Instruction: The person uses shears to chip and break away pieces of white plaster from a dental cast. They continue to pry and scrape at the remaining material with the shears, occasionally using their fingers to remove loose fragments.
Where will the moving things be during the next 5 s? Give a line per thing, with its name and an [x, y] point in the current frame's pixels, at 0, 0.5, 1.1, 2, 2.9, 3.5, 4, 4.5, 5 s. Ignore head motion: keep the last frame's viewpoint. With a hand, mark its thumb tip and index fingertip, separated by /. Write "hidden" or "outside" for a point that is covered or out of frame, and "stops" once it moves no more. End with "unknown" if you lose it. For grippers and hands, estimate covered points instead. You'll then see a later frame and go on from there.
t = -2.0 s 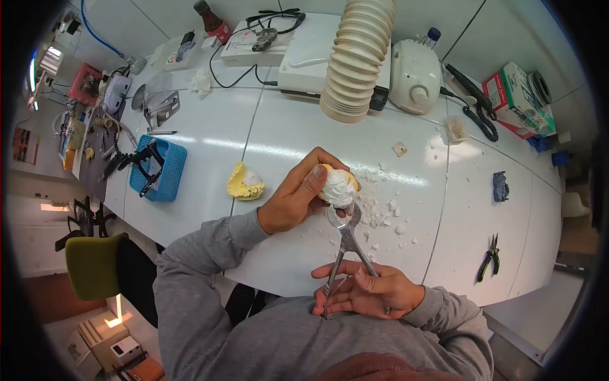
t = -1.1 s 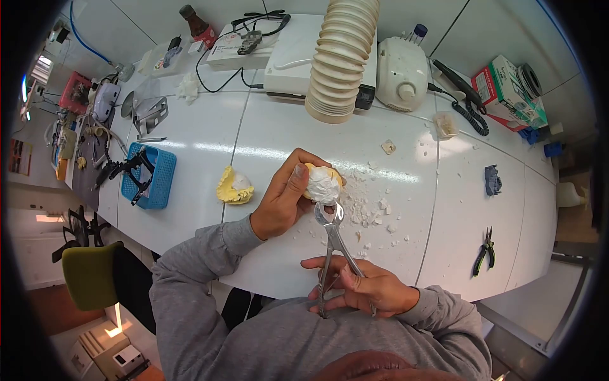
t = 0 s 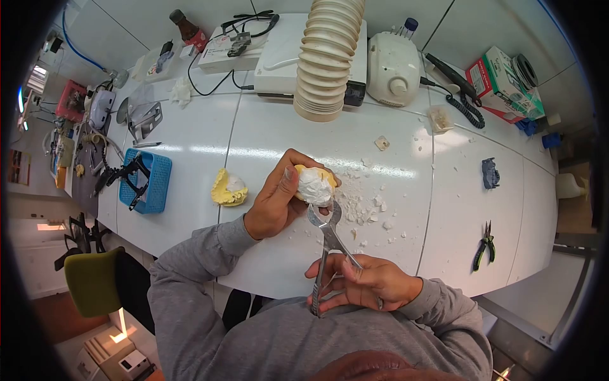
right hand: [344, 255]/[309, 274] [340, 258]/[309, 278] [341, 260]/[312, 280] [337, 261]/[304, 276] [335, 260]/[314, 282] [334, 259]/[308, 279] [334, 253]/[296, 264] [335, 258]/[311, 253] [340, 255]/[310, 257]

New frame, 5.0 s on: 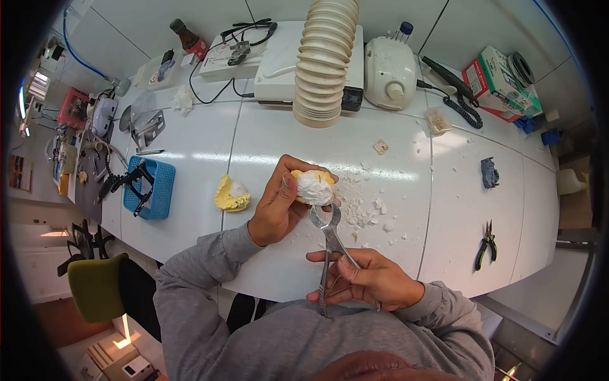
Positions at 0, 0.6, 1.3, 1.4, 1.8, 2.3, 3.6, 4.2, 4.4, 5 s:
yellow dental cast with white plaster base: [313, 187] [314, 188] [321, 190] [320, 191] [320, 191] [310, 171] [308, 171] [309, 176] [308, 177] [298, 182]
metal plaster shears: [333, 244] [335, 245] [335, 249] [335, 250] [334, 249] [348, 234] [334, 230] [333, 234] [334, 235] [329, 241]
left hand: [289, 175]/[314, 171] [288, 175]/[313, 171] [300, 174]/[320, 174] [300, 175]/[320, 175] [298, 176]/[318, 177] [285, 161]/[309, 155] [287, 163]/[310, 159] [287, 160]/[311, 162] [287, 161]/[309, 162] [263, 168]/[306, 165]
right hand: [341, 257]/[312, 259] [342, 254]/[310, 261] [334, 254]/[317, 285] [334, 254]/[318, 285] [329, 258]/[320, 291] [345, 264]/[338, 248] [352, 249]/[328, 233] [352, 252]/[327, 235] [354, 255]/[329, 236] [351, 260]/[326, 244]

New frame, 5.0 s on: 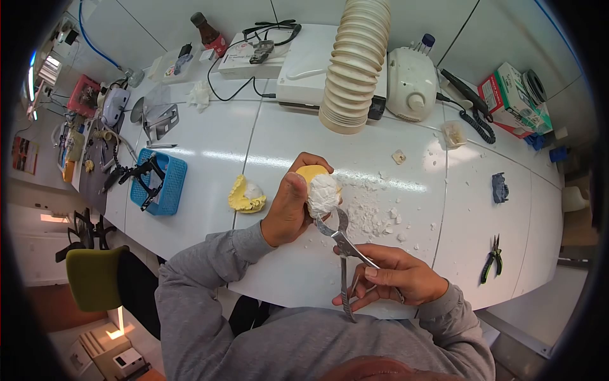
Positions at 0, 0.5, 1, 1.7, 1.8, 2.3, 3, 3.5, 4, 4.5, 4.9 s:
yellow dental cast with white plaster base: [320, 188] [321, 191] [323, 197] [323, 199] [323, 198] [323, 198] [322, 184] [326, 185] [325, 191] [326, 195] [329, 197]
metal plaster shears: [346, 249] [345, 250] [337, 257] [337, 260] [336, 259] [339, 260] [348, 249] [347, 245] [344, 250] [344, 252] [345, 255]
left hand: [288, 171]/[327, 170] [293, 179]/[334, 171] [302, 172]/[334, 181] [312, 174]/[333, 187] [312, 172]/[333, 187] [305, 173]/[330, 187] [297, 167]/[323, 166] [317, 175]/[322, 170] [322, 176]/[325, 177] [327, 182]/[328, 182] [329, 186]/[327, 187]
right hand: [368, 268]/[342, 251] [367, 271]/[338, 254] [355, 268]/[323, 271] [353, 274]/[325, 281] [352, 273]/[325, 282] [354, 273]/[325, 281] [359, 272]/[334, 262] [359, 266]/[332, 255] [361, 268]/[331, 261] [360, 259]/[323, 275] [357, 264]/[330, 287]

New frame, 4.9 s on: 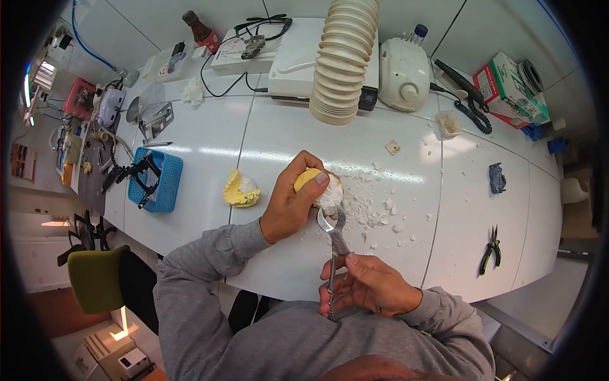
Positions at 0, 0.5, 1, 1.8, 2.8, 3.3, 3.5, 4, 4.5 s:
metal plaster shears: [340, 247] [354, 239] [344, 240] [342, 239] [347, 238] [340, 244] [339, 246] [338, 252] [335, 255]
left hand: [321, 177]/[320, 179] [306, 161]/[317, 165] [309, 165]/[319, 165] [315, 168]/[319, 166] [316, 167]/[330, 167] [318, 176]/[329, 173] [317, 178]/[329, 175] [319, 181]/[331, 179] [318, 185]/[328, 182]
right hand: [351, 255]/[325, 279] [356, 264]/[335, 260] [352, 261]/[327, 260] [350, 258]/[328, 256] [360, 251]/[330, 254] [350, 259]/[323, 256] [348, 261]/[321, 260] [344, 261]/[320, 267] [337, 268]/[317, 275]

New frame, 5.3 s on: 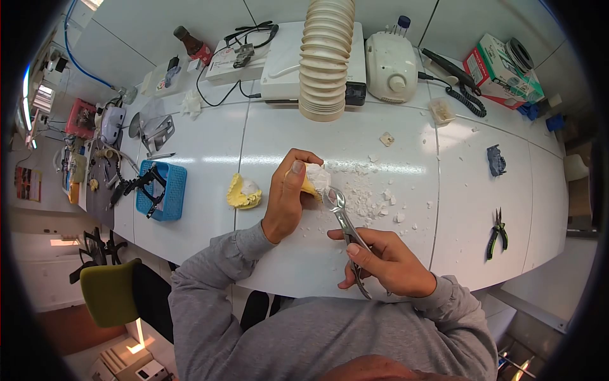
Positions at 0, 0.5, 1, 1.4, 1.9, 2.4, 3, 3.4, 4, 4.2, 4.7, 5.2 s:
yellow dental cast with white plaster base: [312, 179] [312, 178] [311, 178] [312, 178] [312, 184] [314, 188] [309, 181] [310, 175] [315, 178] [320, 181] [321, 185] [322, 186]
metal plaster shears: [348, 231] [350, 228] [343, 231] [343, 231] [340, 238] [339, 244] [363, 228] [362, 222] [355, 232] [355, 237] [345, 240] [347, 238]
left hand: [297, 160]/[318, 164] [301, 162]/[318, 163] [300, 161]/[317, 160] [304, 164]/[319, 162] [308, 173]/[322, 169] [311, 176]/[324, 173] [294, 162]/[316, 165] [291, 154]/[315, 158] [296, 154]/[317, 162] [302, 160]/[322, 162] [310, 168]/[329, 166] [314, 171]/[331, 169]
right hand: [350, 246]/[330, 238] [356, 245]/[336, 235] [350, 246]/[328, 242] [350, 246]/[328, 243] [346, 248]/[325, 252] [343, 250]/[324, 257] [367, 230]/[340, 241] [362, 239]/[344, 223] [364, 254]/[338, 233] [363, 263]/[337, 238] stops

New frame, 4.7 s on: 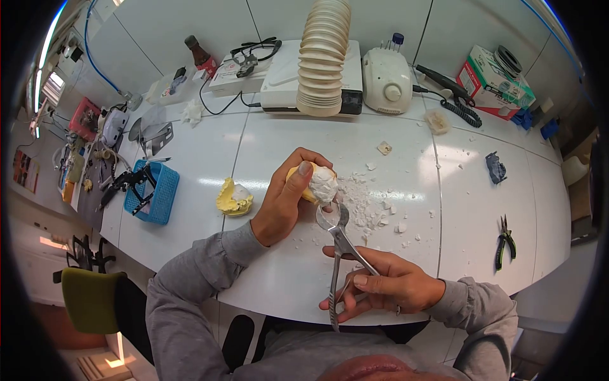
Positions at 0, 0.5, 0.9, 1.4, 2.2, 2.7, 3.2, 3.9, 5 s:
metal plaster shears: [343, 246] [344, 244] [343, 244] [341, 253] [335, 244] [335, 243] [333, 247] stops
left hand: [305, 161]/[325, 167] [309, 165]/[327, 170] [310, 165]/[329, 173] [301, 165]/[324, 179] [291, 162]/[316, 184] [293, 168]/[315, 188] [292, 168]/[316, 186] [294, 169]/[317, 186] [288, 166]/[311, 183]
right hand: [357, 275]/[329, 253] [359, 272]/[331, 252] [361, 269]/[331, 251] [385, 289]/[329, 251] [366, 272]/[318, 277] [363, 251]/[317, 272] [356, 261]/[311, 278] [349, 267]/[311, 280] [342, 266]/[307, 274]

